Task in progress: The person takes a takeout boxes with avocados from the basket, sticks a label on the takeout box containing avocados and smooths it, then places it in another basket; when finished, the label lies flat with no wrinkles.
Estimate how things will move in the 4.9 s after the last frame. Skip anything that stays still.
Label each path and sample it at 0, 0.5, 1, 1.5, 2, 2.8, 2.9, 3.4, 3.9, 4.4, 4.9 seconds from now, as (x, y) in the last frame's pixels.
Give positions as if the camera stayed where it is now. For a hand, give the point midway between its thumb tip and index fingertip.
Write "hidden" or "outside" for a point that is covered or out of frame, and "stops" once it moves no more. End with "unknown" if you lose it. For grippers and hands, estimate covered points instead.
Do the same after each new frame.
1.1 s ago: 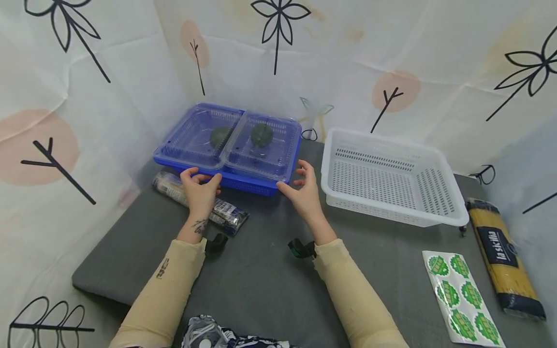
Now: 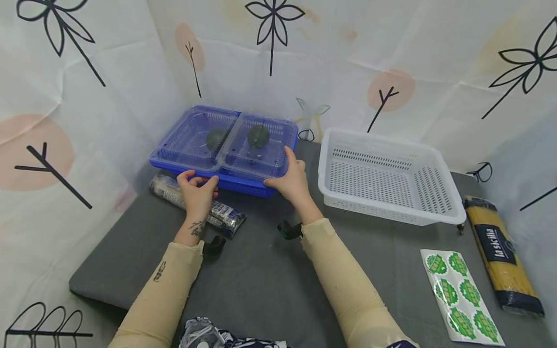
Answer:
clear takeout box with avocado: (258, 148) (258, 148) (256, 147) (255, 147) (255, 144) (253, 142) (252, 142) (269, 153) (284, 177) (308, 227) (318, 270)
right hand: (270, 162) (269, 161) (268, 163) (268, 163) (267, 163) (270, 164) (272, 165) (290, 179) (310, 210) (338, 270) (349, 318)

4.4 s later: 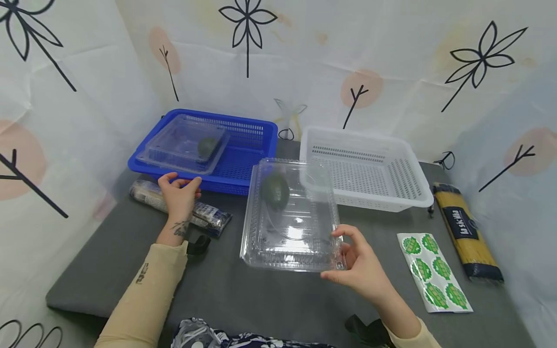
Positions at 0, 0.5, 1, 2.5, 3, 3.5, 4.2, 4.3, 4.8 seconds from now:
clear takeout box with avocado: (292, 216) (306, 258) (312, 255) (313, 246) stops
sheet of green stickers: (433, 272) (433, 272) (433, 272) (433, 272) (433, 272) (432, 268) (434, 260) (434, 260) (442, 257)
round green sticker label: (435, 296) (435, 296) (435, 296) (435, 296) (435, 296) (435, 296) (441, 282) (444, 280) (450, 274)
left hand: (182, 175) (183, 175) (185, 176) (273, 242) stops
right hand: (322, 257) (336, 300) (333, 297) (380, 262) (462, 324) (455, 305) (453, 290) (455, 288) (461, 276)

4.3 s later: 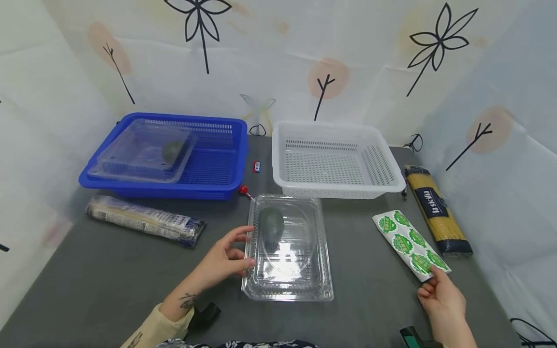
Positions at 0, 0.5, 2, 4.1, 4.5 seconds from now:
sheet of green stickers: (410, 246) (418, 241) (286, 194) (391, 246) (398, 249)
round green sticker label: (420, 264) (425, 257) (305, 217) (261, 221) (278, 230)
left hand: (250, 246) (250, 246) (292, 226) (243, 224) (263, 229)
right hand: (431, 268) (436, 255) (313, 212) (422, 240) (323, 225)

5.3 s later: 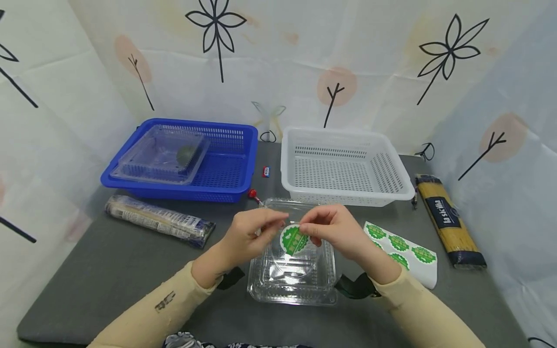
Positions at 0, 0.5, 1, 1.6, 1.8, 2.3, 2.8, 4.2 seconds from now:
round green sticker label: (294, 239) (295, 226) (293, 235) stops
left hand: (281, 223) (285, 224) (283, 233) (285, 241) (280, 243) (272, 249) (253, 242) (259, 247)
right hand: (296, 230) (302, 231) (300, 241) (290, 242) (292, 246) (321, 230) (415, 192) (400, 184)

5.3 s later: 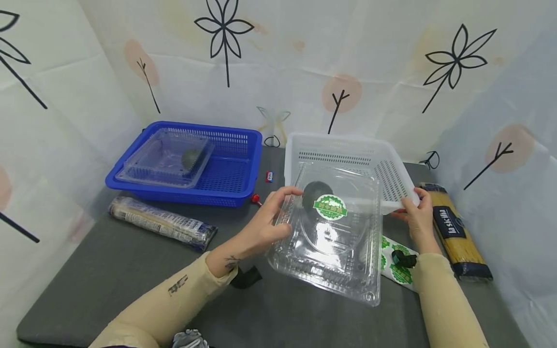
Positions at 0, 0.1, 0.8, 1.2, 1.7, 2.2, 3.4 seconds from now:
clear takeout box with avocado: (329, 230) (332, 222) (366, 163) (366, 162) (369, 170) (370, 175) (370, 177)
round green sticker label: (330, 207) (334, 199) (363, 143) (361, 143) (365, 153) (367, 159) (365, 162)
left hand: (291, 211) (295, 203) (335, 148) (340, 147) (347, 154) (349, 159) (359, 155)

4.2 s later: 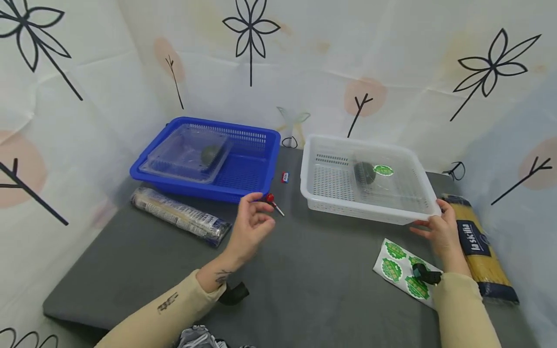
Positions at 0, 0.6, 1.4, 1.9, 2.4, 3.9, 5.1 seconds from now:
clear takeout box with avocado: (186, 153) (186, 153) (186, 153) (186, 153) (186, 153) (203, 152) (258, 177)
left hand: (262, 207) (161, 182) stops
right hand: (427, 207) (426, 206) (442, 181) (302, 138) (227, 143) (214, 150) (291, 189)

